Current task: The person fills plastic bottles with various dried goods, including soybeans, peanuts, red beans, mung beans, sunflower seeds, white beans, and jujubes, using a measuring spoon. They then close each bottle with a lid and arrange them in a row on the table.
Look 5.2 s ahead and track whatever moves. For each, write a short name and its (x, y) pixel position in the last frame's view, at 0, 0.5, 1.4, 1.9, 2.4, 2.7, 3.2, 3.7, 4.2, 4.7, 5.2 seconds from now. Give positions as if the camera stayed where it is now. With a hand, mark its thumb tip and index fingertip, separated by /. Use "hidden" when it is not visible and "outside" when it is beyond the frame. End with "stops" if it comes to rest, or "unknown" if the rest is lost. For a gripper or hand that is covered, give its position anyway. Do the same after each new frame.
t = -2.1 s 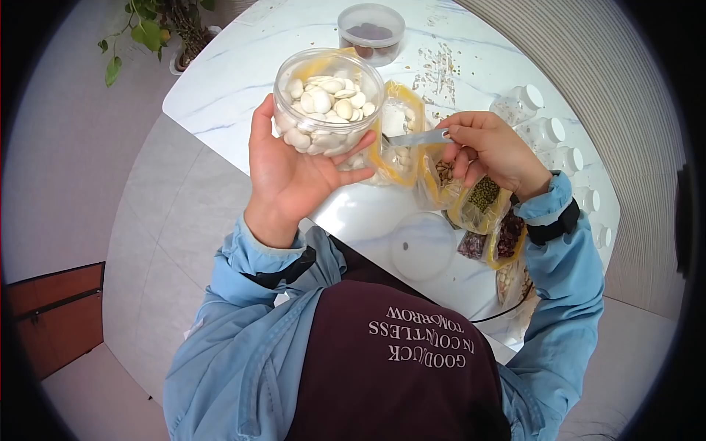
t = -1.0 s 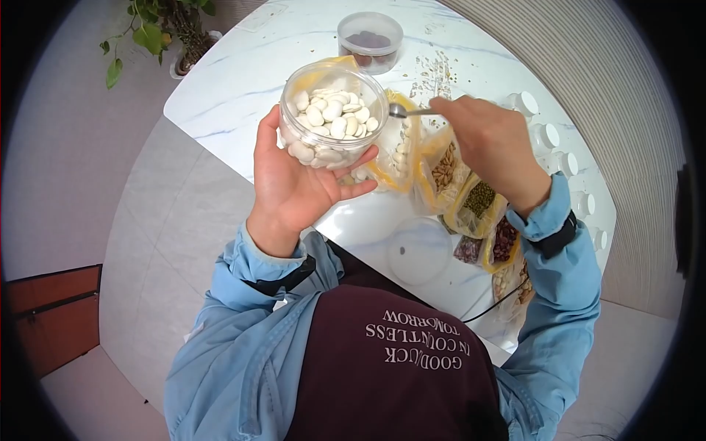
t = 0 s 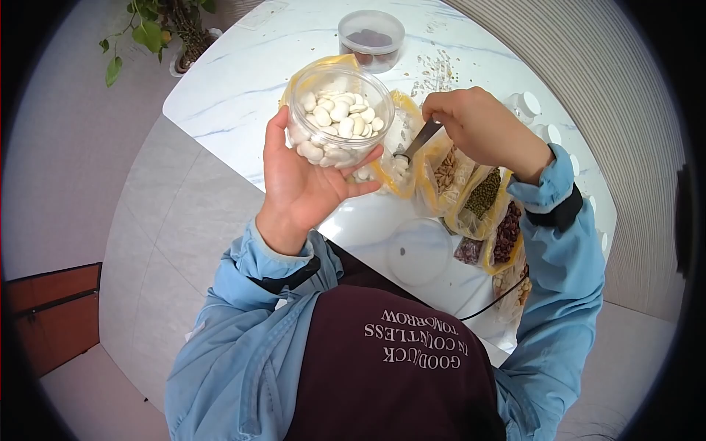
round clear tub of white beans: (339, 118) (336, 117) (348, 121) (316, 112) (311, 109) (312, 110) (312, 112) (344, 122) (322, 121) (325, 120) (315, 116)
metal measuring spoon: (418, 141) (415, 149) (418, 92) (427, 107) (402, 143) (408, 148) (438, 127) (415, 96) (423, 131) (413, 157) (416, 153)
left hand: (285, 112)/(346, 102) (282, 111)/(344, 102) (291, 111)/(360, 104) (265, 111)/(324, 99) (262, 109)/(315, 96) (260, 109)/(318, 95) (260, 112)/(321, 97) (288, 112)/(358, 104) (269, 117)/(333, 107) (275, 117)/(331, 106) (264, 116)/(326, 103)
right hand: (447, 123)/(432, 116) (435, 132)/(428, 140) (481, 103)/(468, 82) (460, 110)/(450, 96) (429, 135)/(416, 135) (438, 136)/(426, 142) (478, 122)/(464, 123) (487, 108)/(467, 89) (457, 132)/(444, 120) (440, 141)/(428, 146) (449, 136)/(436, 142)

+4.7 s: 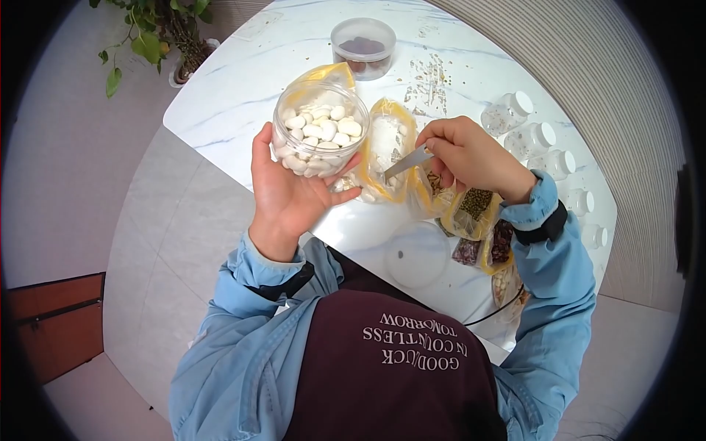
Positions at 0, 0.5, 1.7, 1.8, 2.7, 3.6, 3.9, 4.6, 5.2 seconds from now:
round clear tub of white beans: (320, 129) (311, 125) (303, 123) (301, 123) (300, 122) (339, 137) (314, 133) (318, 134) (308, 148)
metal measuring spoon: (407, 162) (411, 158) (425, 115) (416, 128) (409, 154) (426, 87) (414, 148) (399, 178) (406, 182)
left hand: (271, 128)/(325, 115) (261, 128)/(320, 112) (257, 125)/(314, 109) (254, 126)/(310, 107) (253, 125)/(306, 108) (289, 126)/(358, 117) (275, 125)/(346, 115) (278, 126)/(344, 115) (270, 137)/(339, 128)
right hand: (433, 145)/(422, 151) (443, 139)/(431, 146) (461, 110)/(452, 102) (446, 121)/(438, 115) (446, 140)/(432, 145) (482, 107)/(477, 87) (449, 172)/(438, 146) (426, 221)/(419, 205) (405, 285)/(432, 245)

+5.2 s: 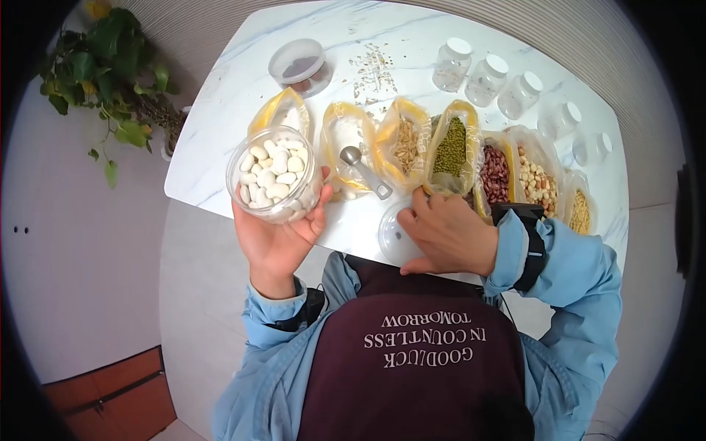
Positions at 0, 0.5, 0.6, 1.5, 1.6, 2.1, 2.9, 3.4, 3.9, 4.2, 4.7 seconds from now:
round clear tub of white beans: (275, 175) (283, 181) (285, 182) (385, 221) (387, 218) (380, 194) (369, 47) (370, 64) stops
round translucent tub lid: (409, 233) (413, 234) (413, 234) (396, 225) (404, 221) (396, 186) (369, 37) (370, 56) stops
small clear plastic bottle: (451, 67) (451, 67) (451, 67) (451, 67) (451, 67) (451, 67) (451, 67) (451, 67) (453, 68) (456, 57) (478, 278)
white bottle cap: (459, 47) (459, 47) (459, 47) (459, 47) (459, 47) (459, 47) hidden hidden (461, 51) (474, 44) (516, 291)
left hand: (239, 178)/(291, 148) (248, 183)/(301, 155) (250, 183)/(303, 157) (327, 196)/(391, 193) (332, 196)/(393, 191) (322, 196)/(375, 164) (241, 190)/(279, 164) (224, 193)/(248, 168) (238, 204)/(264, 178) (277, 214)/(305, 183) (460, 320)/(491, 235)
right hand: (411, 267)/(423, 220) (413, 270)/(422, 223) (415, 270)/(423, 226) (425, 270)/(354, 199) (429, 265)/(359, 198) (397, 250)/(391, 128) (371, 62)/(369, 11) (376, 47)/(381, 7) (453, 72)/(450, 44) (462, 60)/(475, 39) (486, 315)/(512, 269)

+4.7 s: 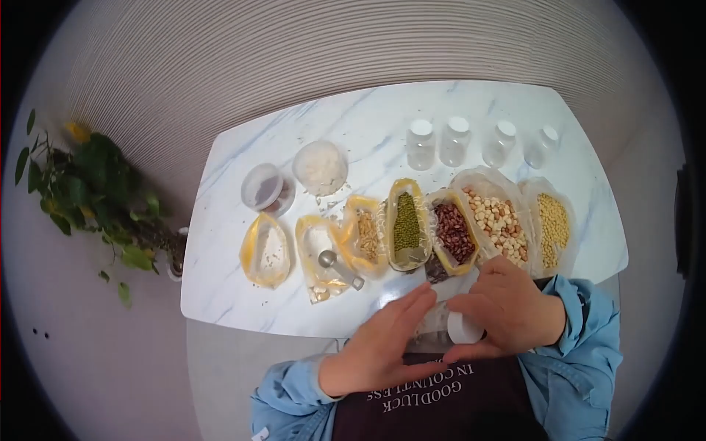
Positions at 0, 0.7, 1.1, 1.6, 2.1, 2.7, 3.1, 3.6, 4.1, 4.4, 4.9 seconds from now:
metal measuring spoon: (341, 270) (341, 270) (341, 270) (341, 270) (341, 270) (341, 270) (341, 270) (335, 266) (365, 196) (369, 203) (382, 222)
small clear plastic bottle: (435, 327) (429, 336) (415, 336) (412, 339) (370, 341) (360, 336) (360, 338) (359, 339) (376, 322) (383, 301) (381, 290)
white bottle cap: (464, 327) (457, 331) (440, 321) (438, 323) (440, 306) (447, 293) stops
left hand: (438, 363)/(433, 291) (436, 353)/(440, 300) (423, 355)/(423, 299) (420, 358)/(424, 304) (383, 362)/(382, 303) (367, 360)/(364, 298) (368, 364)/(359, 305) (366, 361)/(357, 308) (385, 351)/(373, 293) (396, 328)/(374, 279) (402, 317)/(370, 263)
right hand: (448, 354)/(458, 311) (437, 350)/(446, 315) (437, 343)/(428, 301) (435, 342)/(425, 310) (444, 321)/(437, 293) (476, 310)/(465, 286) (426, 295)/(411, 286) (369, 285)/(364, 279) (379, 182)/(381, 180) (378, 189)/(381, 190) (390, 204)/(396, 215)

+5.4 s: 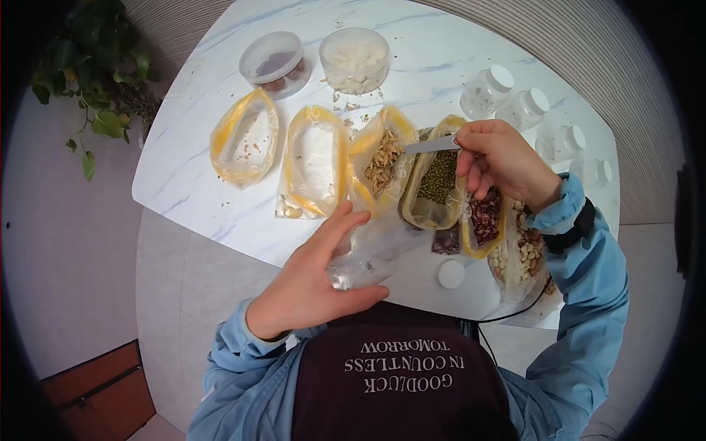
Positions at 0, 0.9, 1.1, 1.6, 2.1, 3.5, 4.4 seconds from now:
metal measuring spoon: (425, 147) (436, 134) (426, 153) (429, 158) (433, 185) (405, 167) (432, 140)
small clear plastic bottle: (365, 257) (349, 217) (351, 219) (353, 211) (362, 206) (373, 245) (343, 223)
left hand: (380, 296)/(366, 213) (370, 251)/(331, 182) (378, 252)/(334, 179) (374, 240)/(332, 169) (384, 241)/(344, 168) (385, 278)/(368, 211) (363, 255)/(328, 184)
right hand: (461, 134)/(456, 148) (492, 119)/(487, 137) (487, 123)/(483, 149) (496, 129)/(487, 156) (506, 200)/(493, 186) (432, 148)/(429, 165) (481, 123)/(475, 137)

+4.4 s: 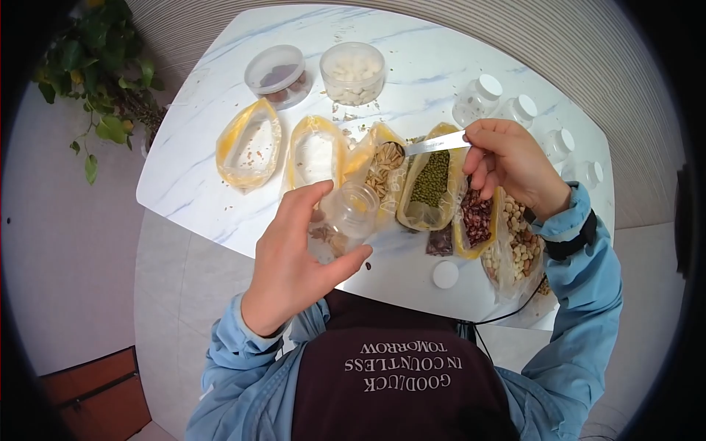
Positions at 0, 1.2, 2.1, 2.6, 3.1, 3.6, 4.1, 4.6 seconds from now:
metal measuring spoon: (425, 147) (427, 179) (387, 164) (396, 174) (408, 162) (420, 137) (417, 136) (419, 165)
small clear plastic bottle: (342, 222) (358, 204) (378, 255) (381, 244) (368, 251) (347, 215) (354, 195) (360, 191)
left hand: (361, 252)/(328, 185) (383, 238)/(342, 170) (381, 289)/(374, 225) (386, 281)/(381, 212) (374, 286)/(367, 215) (358, 249)/(327, 178) (372, 229)/(332, 163) (380, 229)/(340, 158)
right hand: (470, 129)/(464, 143) (505, 193)/(489, 179) (417, 158)/(411, 155) (428, 157)/(424, 170) (445, 146)/(438, 158) (468, 123)/(460, 137) (480, 111)/(467, 131) (490, 183)/(478, 161)

